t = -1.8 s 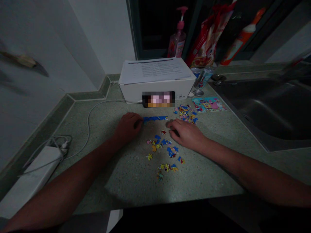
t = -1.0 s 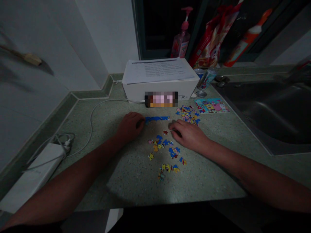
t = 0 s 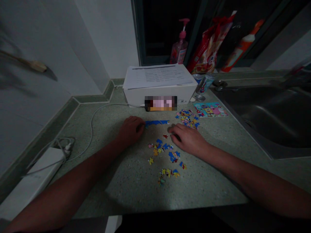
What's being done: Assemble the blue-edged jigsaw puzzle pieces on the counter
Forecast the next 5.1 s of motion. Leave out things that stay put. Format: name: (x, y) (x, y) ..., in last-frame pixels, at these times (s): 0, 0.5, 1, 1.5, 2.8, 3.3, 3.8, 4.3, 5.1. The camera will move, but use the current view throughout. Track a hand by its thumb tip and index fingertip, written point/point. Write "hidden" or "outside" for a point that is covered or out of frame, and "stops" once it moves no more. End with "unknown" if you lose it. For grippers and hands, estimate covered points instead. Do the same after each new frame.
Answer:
right hand: (173, 135)/(169, 134) (174, 135)/(169, 131) (173, 135)/(169, 134) (173, 135)/(170, 135) (173, 135)/(169, 134) (173, 135)/(169, 134) (173, 135)/(169, 134) (173, 135)/(169, 134) (178, 172)/(174, 171)

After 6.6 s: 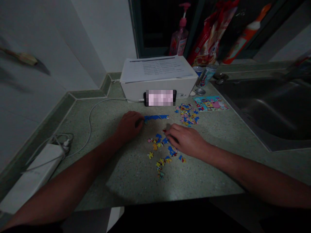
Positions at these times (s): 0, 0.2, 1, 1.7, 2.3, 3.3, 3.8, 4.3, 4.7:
blue jigsaw piece: (177, 148) (177, 148) (177, 148) (175, 143) (174, 140) stops
right hand: (168, 136)/(167, 138) (172, 132)/(169, 132) (174, 131)/(172, 131) (176, 151)/(173, 144) (175, 142)/(171, 142) (162, 162)/(163, 158) (163, 164)/(157, 166) (160, 167)/(161, 168) (156, 166)/(147, 156)

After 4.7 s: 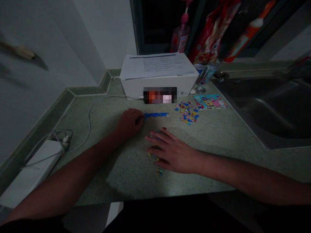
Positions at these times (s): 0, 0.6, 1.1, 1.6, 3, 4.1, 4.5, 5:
left hand: (141, 119)/(144, 118) (141, 119)/(144, 119) (141, 119)/(144, 118) (151, 129)/(153, 130) (144, 138)/(151, 138) (150, 147)/(159, 145) (151, 147)/(158, 144) (152, 152)/(160, 145)
right hand: (156, 163)/(147, 153) (158, 153)/(152, 151) (162, 146)/(158, 145) (167, 132)/(161, 131) (178, 122)/(172, 125) stops

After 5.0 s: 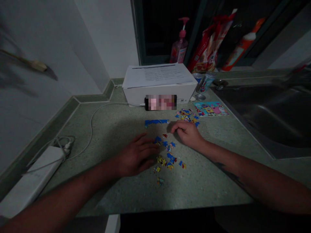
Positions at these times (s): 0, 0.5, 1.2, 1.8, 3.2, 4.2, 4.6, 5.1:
left hand: (152, 160)/(160, 153) (153, 163)/(158, 161) (153, 163)/(156, 162) (147, 152)/(150, 154) (154, 163)/(159, 159) (153, 157)/(154, 157) (154, 161)/(157, 159) (157, 182)/(165, 171)
right hand: (178, 131)/(171, 134) (176, 133)/(170, 138) (176, 133)/(170, 138) (176, 136)/(166, 140) (178, 133)/(167, 135) stops

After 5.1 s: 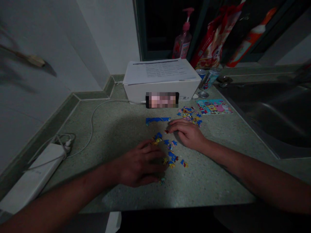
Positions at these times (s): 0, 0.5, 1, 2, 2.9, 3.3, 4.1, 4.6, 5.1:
left hand: (158, 180)/(166, 170) (156, 162)/(159, 161) (156, 164)/(160, 163) (161, 176)/(162, 174) (166, 195)/(176, 169) (166, 190)/(174, 165) (142, 135)/(143, 135) (140, 138)/(148, 128) (146, 146)/(157, 137)
right hand: (179, 131)/(169, 134) (178, 132)/(168, 135) (179, 132)/(169, 135) (178, 132)/(169, 135) (178, 132)/(168, 134) (178, 132)/(168, 134) (183, 129)/(171, 119) (179, 134)/(164, 129) (179, 133)/(165, 127)

